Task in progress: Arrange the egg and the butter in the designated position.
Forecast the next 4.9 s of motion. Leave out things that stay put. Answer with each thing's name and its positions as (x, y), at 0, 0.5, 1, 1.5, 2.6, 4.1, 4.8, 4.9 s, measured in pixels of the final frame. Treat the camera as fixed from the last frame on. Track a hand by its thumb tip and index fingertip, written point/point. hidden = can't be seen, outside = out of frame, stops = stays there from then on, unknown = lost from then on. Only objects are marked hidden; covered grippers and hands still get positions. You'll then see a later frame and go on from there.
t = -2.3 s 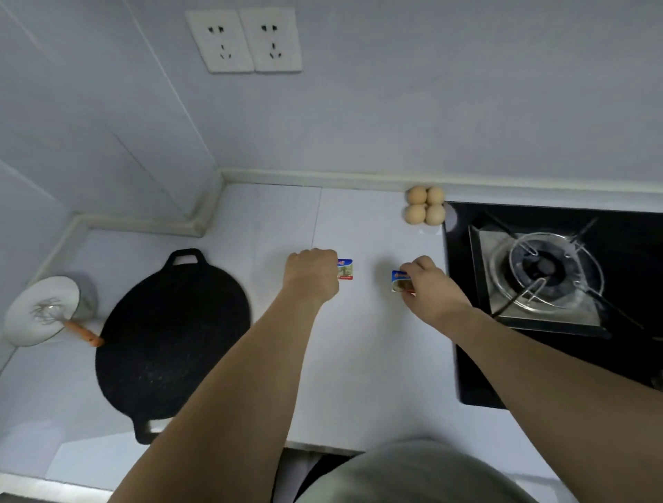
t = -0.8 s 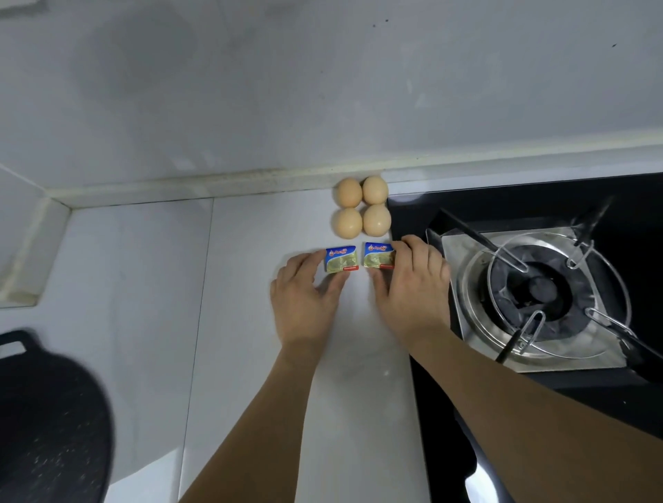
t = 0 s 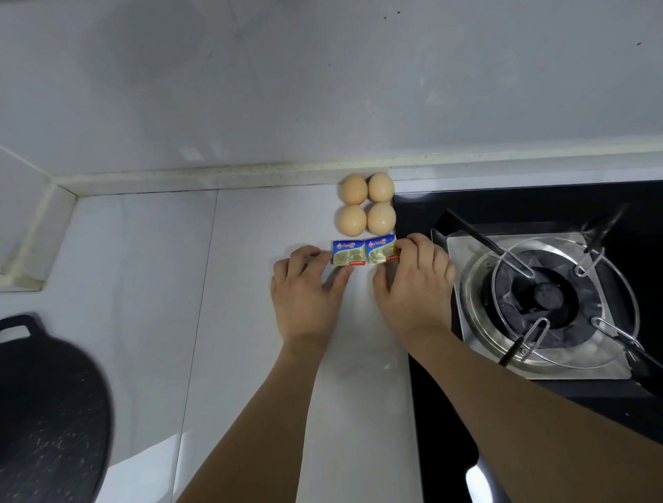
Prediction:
white bowl with whisk: outside outside outside outside outside outside (13, 317) (52, 298)
left hand: (346, 266)/(328, 257) (342, 266)/(330, 259) (342, 266)/(324, 258) (276, 315)/(260, 294) outside outside outside (3, 348)/outside
right hand: (386, 268)/(402, 247) (380, 265)/(402, 244) (379, 267)/(402, 237) (361, 315)/(382, 272) outside outside (54, 325)/(68, 323) (100, 307)/(108, 302)

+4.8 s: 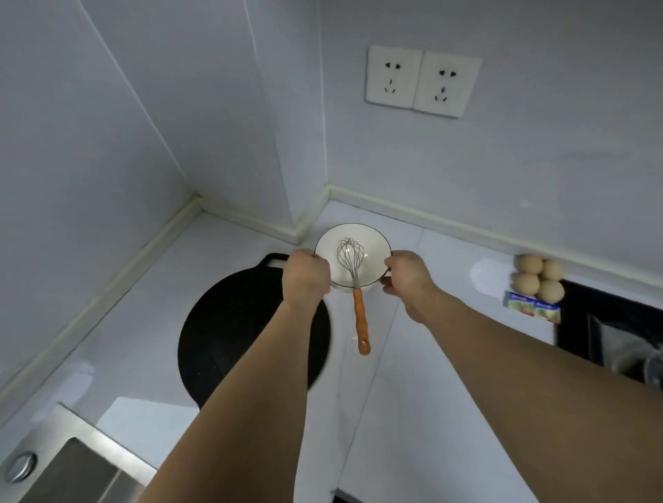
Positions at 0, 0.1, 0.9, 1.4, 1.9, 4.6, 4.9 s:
white bowl with whisk: (352, 255) (375, 254) (487, 251) (496, 252) stops
black two-handled griddle pan: (252, 340) (252, 340) (252, 340) (252, 340) (252, 340) (432, 394) (452, 387)
left hand: (313, 269)/(323, 273) (338, 269)/(341, 266) (450, 244)/(465, 248) (460, 243)/(471, 249) (433, 240)/(436, 250) (386, 336)/(365, 337) (416, 330)/(391, 328)
right hand: (390, 268)/(381, 270) (413, 269)/(402, 269) (516, 277)/(507, 266) (519, 277)/(512, 266) (526, 275)/(524, 267) (521, 382)/(518, 389) (551, 388)/(550, 400)

